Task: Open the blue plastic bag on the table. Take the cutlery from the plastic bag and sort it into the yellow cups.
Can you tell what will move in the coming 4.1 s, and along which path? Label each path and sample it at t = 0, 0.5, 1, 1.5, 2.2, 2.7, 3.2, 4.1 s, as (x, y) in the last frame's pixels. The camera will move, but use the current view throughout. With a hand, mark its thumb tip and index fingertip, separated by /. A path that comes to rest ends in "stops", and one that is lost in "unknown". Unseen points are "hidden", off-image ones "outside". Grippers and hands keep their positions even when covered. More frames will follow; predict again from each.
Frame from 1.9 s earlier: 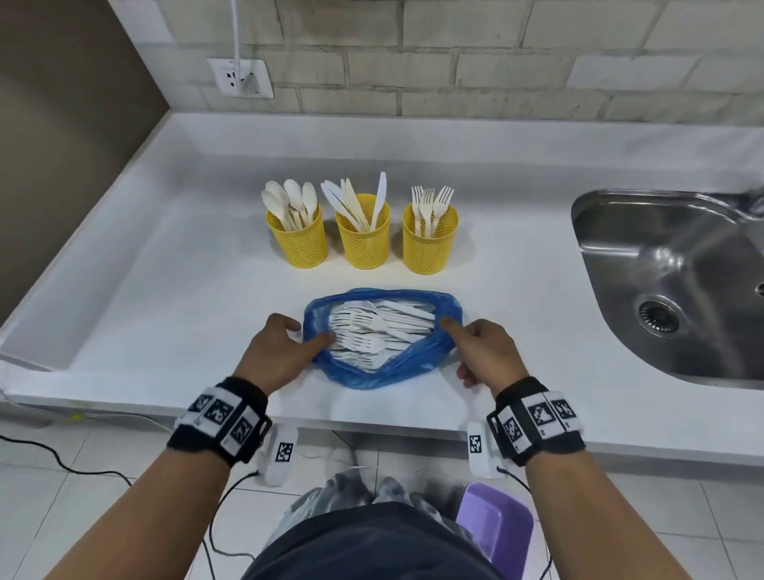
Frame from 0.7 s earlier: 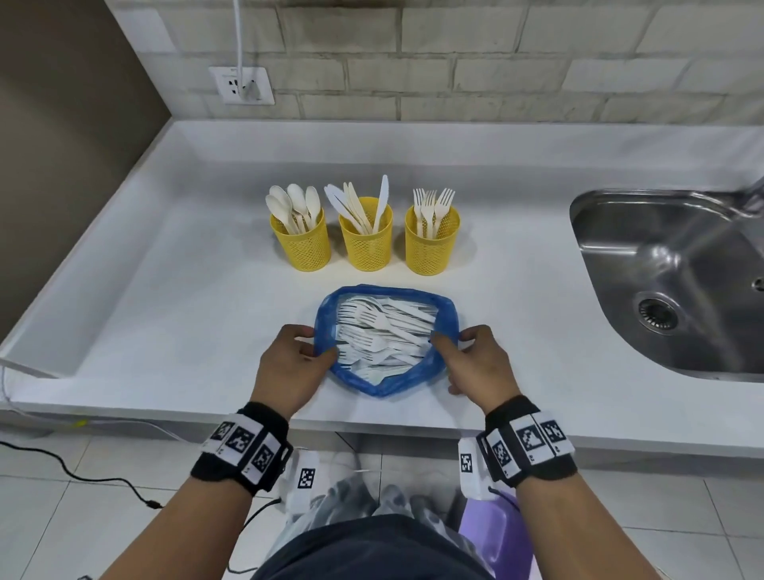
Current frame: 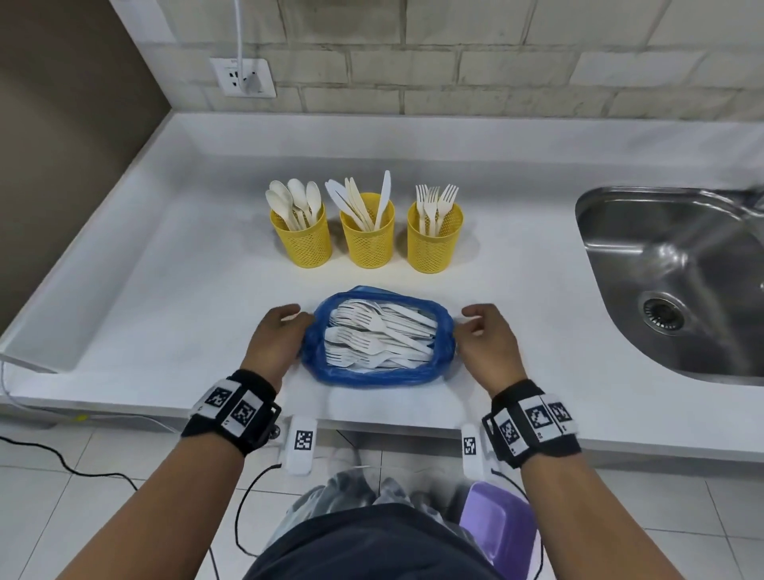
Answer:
left hand: (312, 318)/(306, 317) (329, 272)/(338, 289) (339, 346)/(314, 346) (343, 299)/(326, 290) (357, 362)/(346, 351) (349, 339)/(332, 357) (366, 343)/(343, 337) (365, 345)/(340, 328)
right hand: (461, 326)/(462, 315) (444, 301)/(442, 320) (412, 304)/(416, 301) (406, 348)/(420, 356) (422, 323)/(423, 311) (407, 352)/(408, 349) (411, 338)/(426, 330) (404, 330)/(417, 340)

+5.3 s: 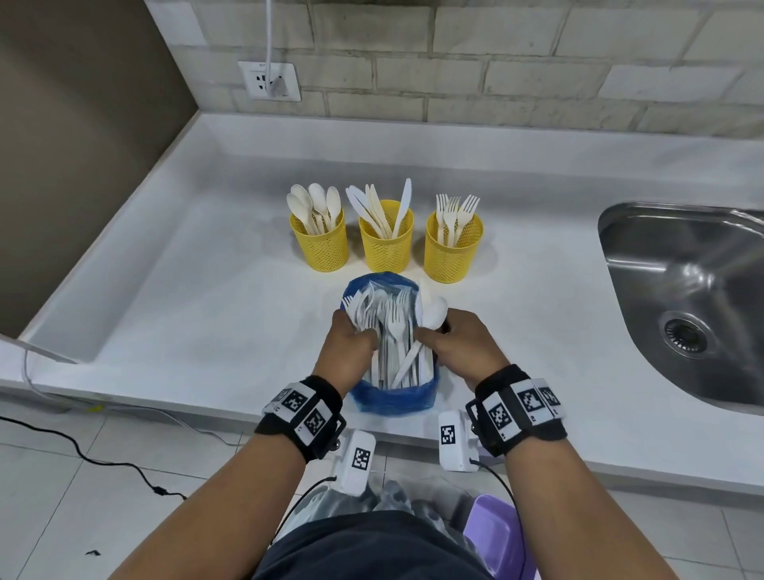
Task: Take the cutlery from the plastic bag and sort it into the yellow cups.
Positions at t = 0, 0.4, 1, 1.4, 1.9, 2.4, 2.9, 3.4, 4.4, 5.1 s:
bunch of mixed white plastic cutlery: (389, 331) (388, 328) (367, 322) (361, 320) (363, 316) (360, 315) (356, 308) (373, 301) (354, 278) (386, 267)
left hand: (372, 340)/(365, 330) (405, 352)/(397, 327) (377, 340)/(383, 328) (375, 337)/(371, 323) (376, 339)/(375, 322) (374, 333)/(370, 328) (367, 318)/(362, 317) (396, 319)/(385, 296) (379, 270)/(378, 273) (417, 285)/(411, 264)
right hand: (412, 331)/(422, 337) (404, 331)/(413, 335) (393, 324)/(388, 302) (393, 315)/(393, 301) (377, 300)/(405, 289) (389, 292)/(406, 288) (392, 288)/(391, 282) (394, 275)/(392, 272) (379, 319)/(384, 308) (383, 316)/(371, 311)

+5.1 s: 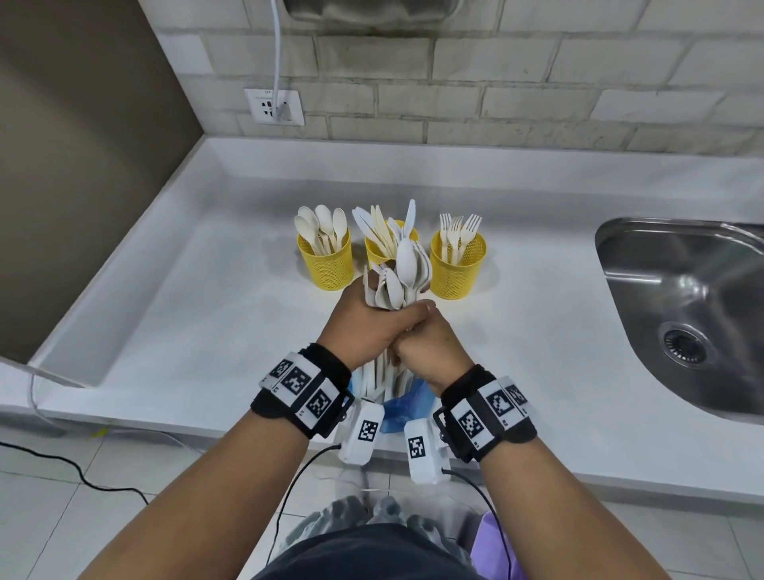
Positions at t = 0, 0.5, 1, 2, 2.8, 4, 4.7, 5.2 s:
bunch of mixed white plastic cutlery: (396, 287) (412, 290) (434, 270) (418, 280) (406, 284) (342, 260) (333, 248) (324, 250)
left hand: (428, 304)/(421, 284) (432, 261)/(431, 221) (429, 263)/(403, 211) (442, 307)/(445, 295) (440, 307)/(436, 292) (356, 274)/(370, 282) (350, 261)/(359, 258) (344, 260)/(354, 253)
right hand: (394, 335)/(383, 331) (382, 326)/(395, 337) (397, 305)/(413, 307) (385, 351)/(383, 332) (377, 350)/(374, 307) (379, 228)/(366, 181) (368, 218)/(362, 182) (367, 227)/(364, 210)

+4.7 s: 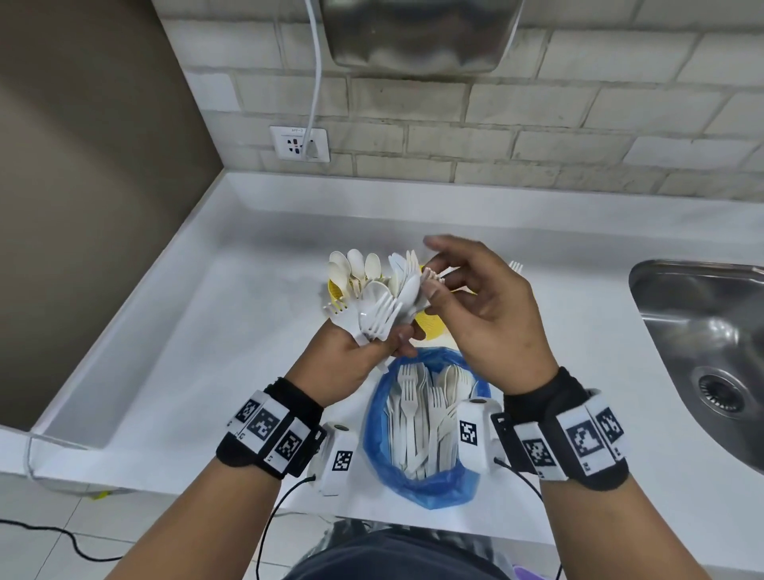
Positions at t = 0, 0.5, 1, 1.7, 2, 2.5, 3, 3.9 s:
bunch of mixed white plastic cutlery: (384, 309) (375, 311) (377, 306) (387, 295) (388, 290) (386, 293) (372, 287) (391, 284)
bunch of white plastic forks: hidden (428, 286) (432, 285) (502, 241) (485, 222) (465, 221) (494, 220) (497, 235)
left hand: (403, 323)/(412, 320) (396, 322)/(409, 315) (403, 320)/(413, 305) (415, 305)/(425, 302) (412, 300)/(422, 295) (408, 311)/(415, 313) (394, 299)/(399, 312) (414, 294)/(422, 298)
right hand: (432, 282)/(427, 244) (426, 290)/(424, 271) (422, 287)/(414, 298) (510, 226)/(486, 236) (460, 230)/(449, 236) (436, 244)/(434, 244) (471, 229)/(474, 231) (498, 217)/(474, 230)

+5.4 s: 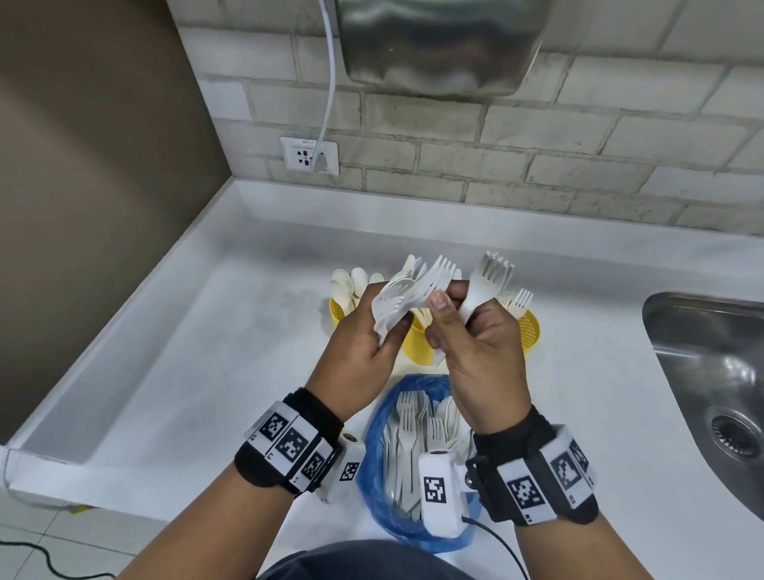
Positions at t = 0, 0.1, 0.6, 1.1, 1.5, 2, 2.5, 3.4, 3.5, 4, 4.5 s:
bunch of white plastic forks: (482, 287) (492, 284) (474, 276) (529, 284) (484, 289) (454, 292) (490, 278) (527, 273) (545, 275) (558, 253) (456, 265)
left hand: (404, 313)/(406, 276) (407, 315)/(408, 280) (405, 321)/(405, 286) (417, 321)/(413, 287) (415, 317)/(410, 274) (415, 321)/(415, 280) (417, 330)/(419, 288) (422, 324)/(415, 279) (417, 319)/(413, 287) (405, 295)/(437, 298) (421, 324)/(421, 338)
right hand: (438, 289)/(434, 315) (451, 287)/(445, 292) (424, 280)/(424, 283) (510, 263)/(520, 283) (427, 297)/(427, 280) (418, 302)/(406, 280) (445, 283)/(439, 269) (495, 253)/(479, 274) (528, 249)/(512, 265) (541, 235)/(511, 270) (432, 277)/(444, 290)

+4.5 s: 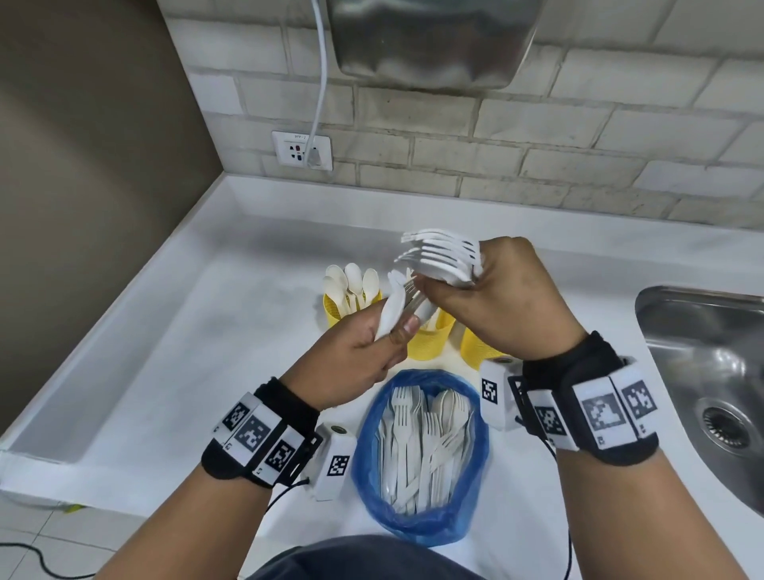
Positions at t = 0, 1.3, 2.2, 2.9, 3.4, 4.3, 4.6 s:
bunch of mixed white plastic cutlery: (395, 307) (370, 281) (380, 297) (379, 310) (367, 297) (377, 296) (386, 290)
bunch of white plastic forks: (449, 259) (568, 250) (477, 276) (485, 289) (562, 262) (517, 286) (485, 310)
left hand: (414, 319)/(415, 334) (401, 294)/(396, 320) (403, 278)/(419, 296) (405, 306)/(421, 319) (393, 293)/(411, 313) (405, 313)/(400, 340) (416, 314)/(400, 334)
right hand: (425, 272)/(437, 285) (521, 232)/(532, 228) (415, 253)/(420, 285) (442, 265)/(424, 322) (514, 238)/(493, 264) (486, 280)/(507, 270) (498, 278)/(499, 273)

